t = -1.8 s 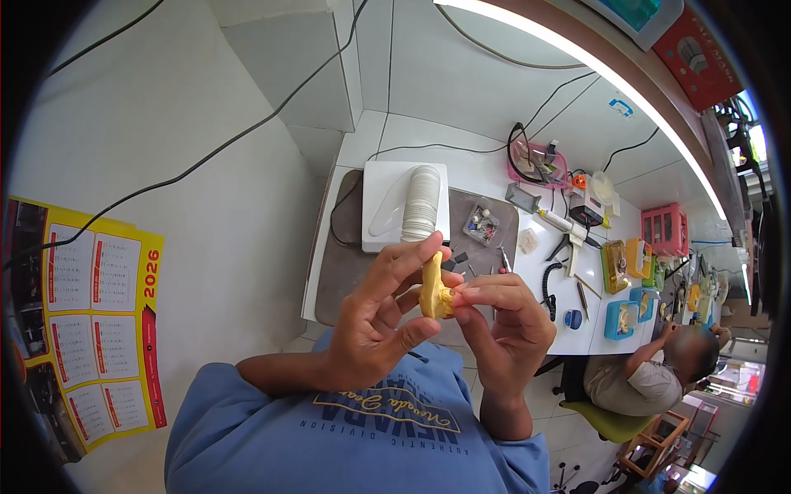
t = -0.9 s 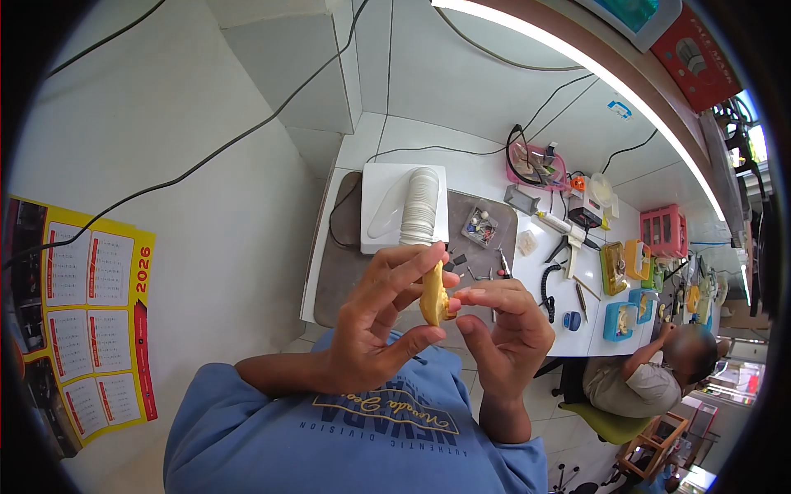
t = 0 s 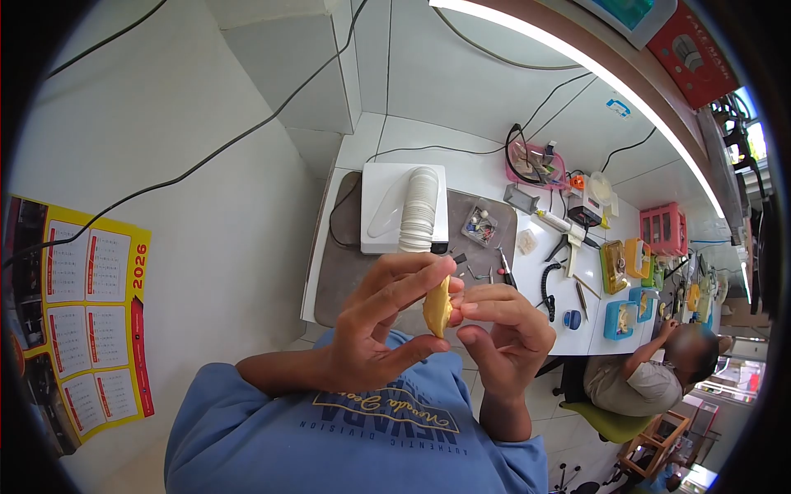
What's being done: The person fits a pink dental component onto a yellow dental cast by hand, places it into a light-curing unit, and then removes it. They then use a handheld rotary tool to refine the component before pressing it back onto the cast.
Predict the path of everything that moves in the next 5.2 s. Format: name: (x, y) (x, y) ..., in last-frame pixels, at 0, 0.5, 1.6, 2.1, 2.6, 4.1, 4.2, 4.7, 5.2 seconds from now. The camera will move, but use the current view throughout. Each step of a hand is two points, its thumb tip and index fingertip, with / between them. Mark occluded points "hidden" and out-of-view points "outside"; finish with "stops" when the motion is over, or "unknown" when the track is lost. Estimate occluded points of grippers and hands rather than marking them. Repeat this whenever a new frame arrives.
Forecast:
yellow dental cast: (436, 308) (442, 313) outside outside outside outside outside outside outside
small pink dental component: (455, 316) hidden outside outside (513, 3) outside outside outside outside
small pink dental component: hidden hidden hidden hidden hidden hidden hidden (514, 11) outside
left hand: (446, 351)/(444, 260) (452, 348)/(460, 275) outside outside (524, 68)/outside (527, 44)/outside (527, 44)/outside (508, 45)/outside (428, 25)/outside
right hand: (450, 327)/(463, 309) (452, 324)/(464, 308) (542, 17)/outside (551, 11)/outside (527, 25)/outside (541, 5)/outside (545, 3)/outside outside outside

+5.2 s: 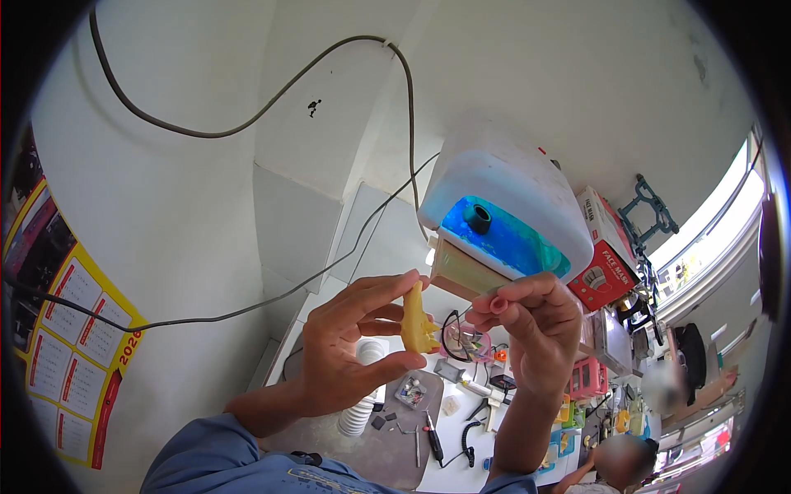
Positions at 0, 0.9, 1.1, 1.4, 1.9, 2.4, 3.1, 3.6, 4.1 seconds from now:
yellow dental cast: (417, 321) (396, 337) (406, 342) (410, 352) (404, 352) (405, 352) (390, 331) (386, 320) (384, 328)
small pink dental component: (498, 305) hidden hidden hidden hidden hidden hidden hidden (452, 214)
small pink dental component: (433, 342) (411, 360) (420, 366) (424, 375) (417, 375) (418, 375) (412, 356) (411, 345) (408, 347)
left hand: (426, 364)/(410, 269) (403, 371)/(388, 287) (411, 381)/(390, 287) (416, 389)/(400, 301) (409, 391)/(397, 303) (408, 391)/(395, 303) (388, 359)/(383, 280) (375, 333)/(382, 270) (383, 352)/(375, 277)
right hand: (505, 309)/(500, 292) (472, 222)/(479, 216) (473, 227)/(476, 213) (472, 228)/(472, 212) (476, 239)/(475, 226) (471, 239)/(466, 222) (472, 234)/(467, 220) (472, 233)/(463, 220) (424, 359)/(436, 324)

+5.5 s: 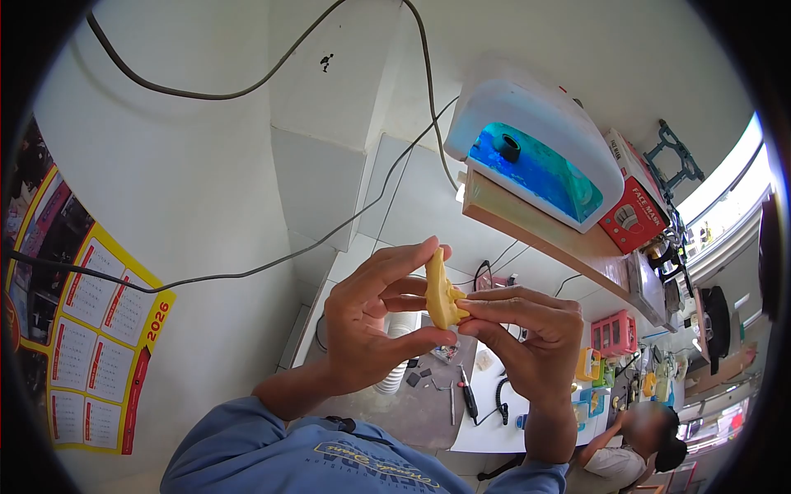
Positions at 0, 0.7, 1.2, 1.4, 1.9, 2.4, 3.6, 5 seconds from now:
yellow dental cast: (441, 294) (442, 296) (446, 297) (448, 298) (451, 302) (447, 302) (443, 302) (452, 306)
small pink dental component: (465, 317) (465, 320) (470, 321) (473, 322) (475, 325) (470, 327) (468, 327) (475, 330)
left hand: (452, 345)/(436, 241) (454, 348)/(436, 243) (457, 348)/(440, 245) (462, 347)/(440, 243) (464, 353)/(446, 248) (460, 354)/(442, 250) (457, 352)/(437, 249) (463, 361)/(447, 253)
right hand: (465, 327)/(463, 304) (466, 332)/(466, 303) (467, 331)/(472, 307) (475, 328)/(475, 306) (471, 338)/(476, 310) (469, 338)/(470, 306) (469, 335)/(471, 307) (474, 338)/(477, 314)

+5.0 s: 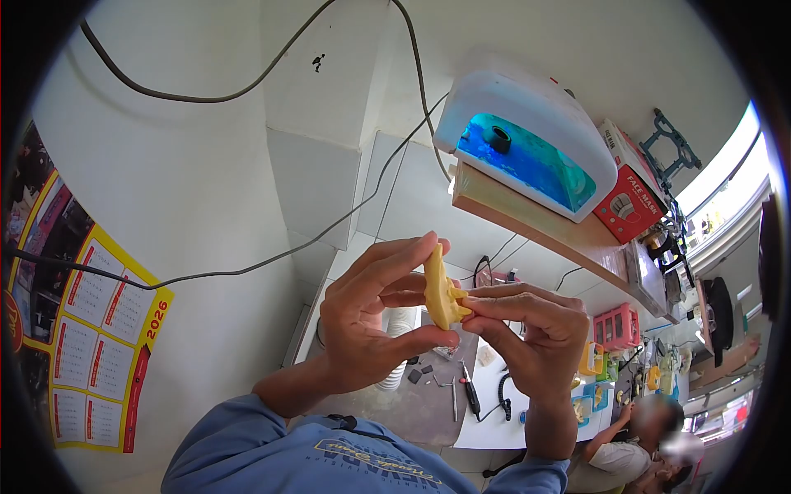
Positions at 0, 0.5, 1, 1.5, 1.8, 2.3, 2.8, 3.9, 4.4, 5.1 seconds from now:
yellow dental cast: (441, 291) (445, 294) (442, 294) (441, 296) (440, 296) (429, 298) (399, 301) (418, 304) stops
small pink dental component: (467, 316) (469, 319) (466, 320) (467, 321) (467, 320) (485, 316) (514, 313) (456, 329) stops
left hand: (455, 348)/(435, 238) (460, 349)/(440, 240) (455, 351)/(436, 240) (455, 351)/(436, 242) (455, 350)/(435, 242) (444, 353)/(419, 243) (419, 349)/(385, 247) (432, 364)/(408, 247) (437, 366)/(415, 248) (438, 364)/(416, 245)
right hand: (466, 324)/(468, 300) (463, 332)/(469, 303) (464, 330)/(466, 299) (466, 329)/(467, 302) (467, 329)/(468, 302) (481, 328)/(484, 299) (508, 324)/(504, 296) (452, 339)/(452, 310) unknown

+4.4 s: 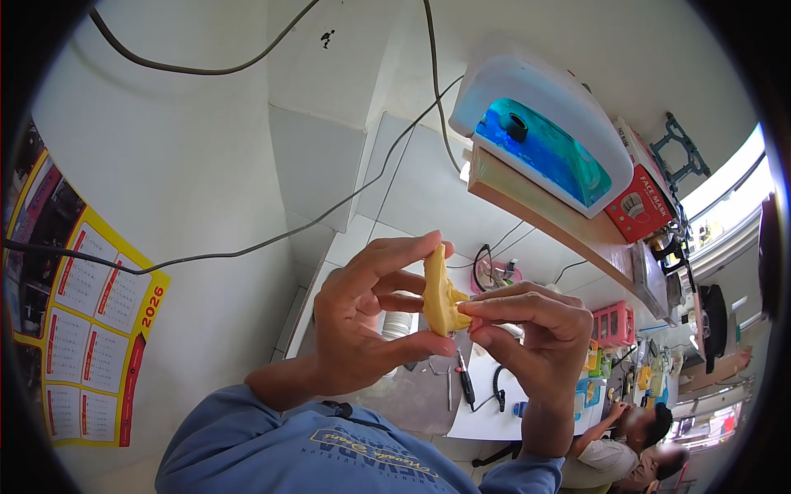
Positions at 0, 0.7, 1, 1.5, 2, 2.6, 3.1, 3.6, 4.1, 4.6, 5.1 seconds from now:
yellow dental cast: (441, 296) (442, 294) (443, 297) (438, 292) (438, 291) (441, 283) (449, 295) (448, 293) (453, 305) (462, 308) (461, 310)
left hand: (452, 362)/(435, 236) (454, 359)/(437, 233) (455, 358)/(440, 236) (454, 357)/(433, 232) (457, 346)/(429, 236) (453, 314)/(432, 234) (440, 300)/(444, 251) (465, 338)/(438, 244) (468, 359)/(446, 257) (472, 361)/(456, 257) (470, 363)/(457, 261)

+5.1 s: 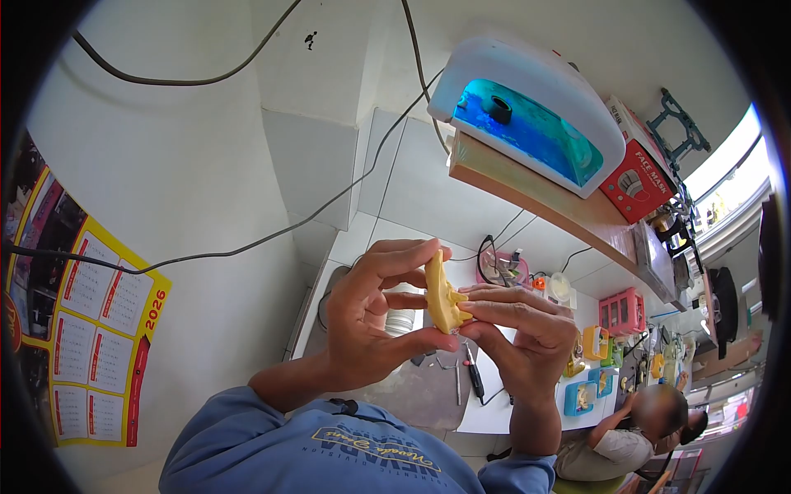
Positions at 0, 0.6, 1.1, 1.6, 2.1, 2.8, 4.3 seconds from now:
right hand: (458, 331)/(463, 304) (462, 332)/(468, 304) (466, 334)/(472, 307) (467, 334)/(473, 307) (472, 335)/(481, 315) stops

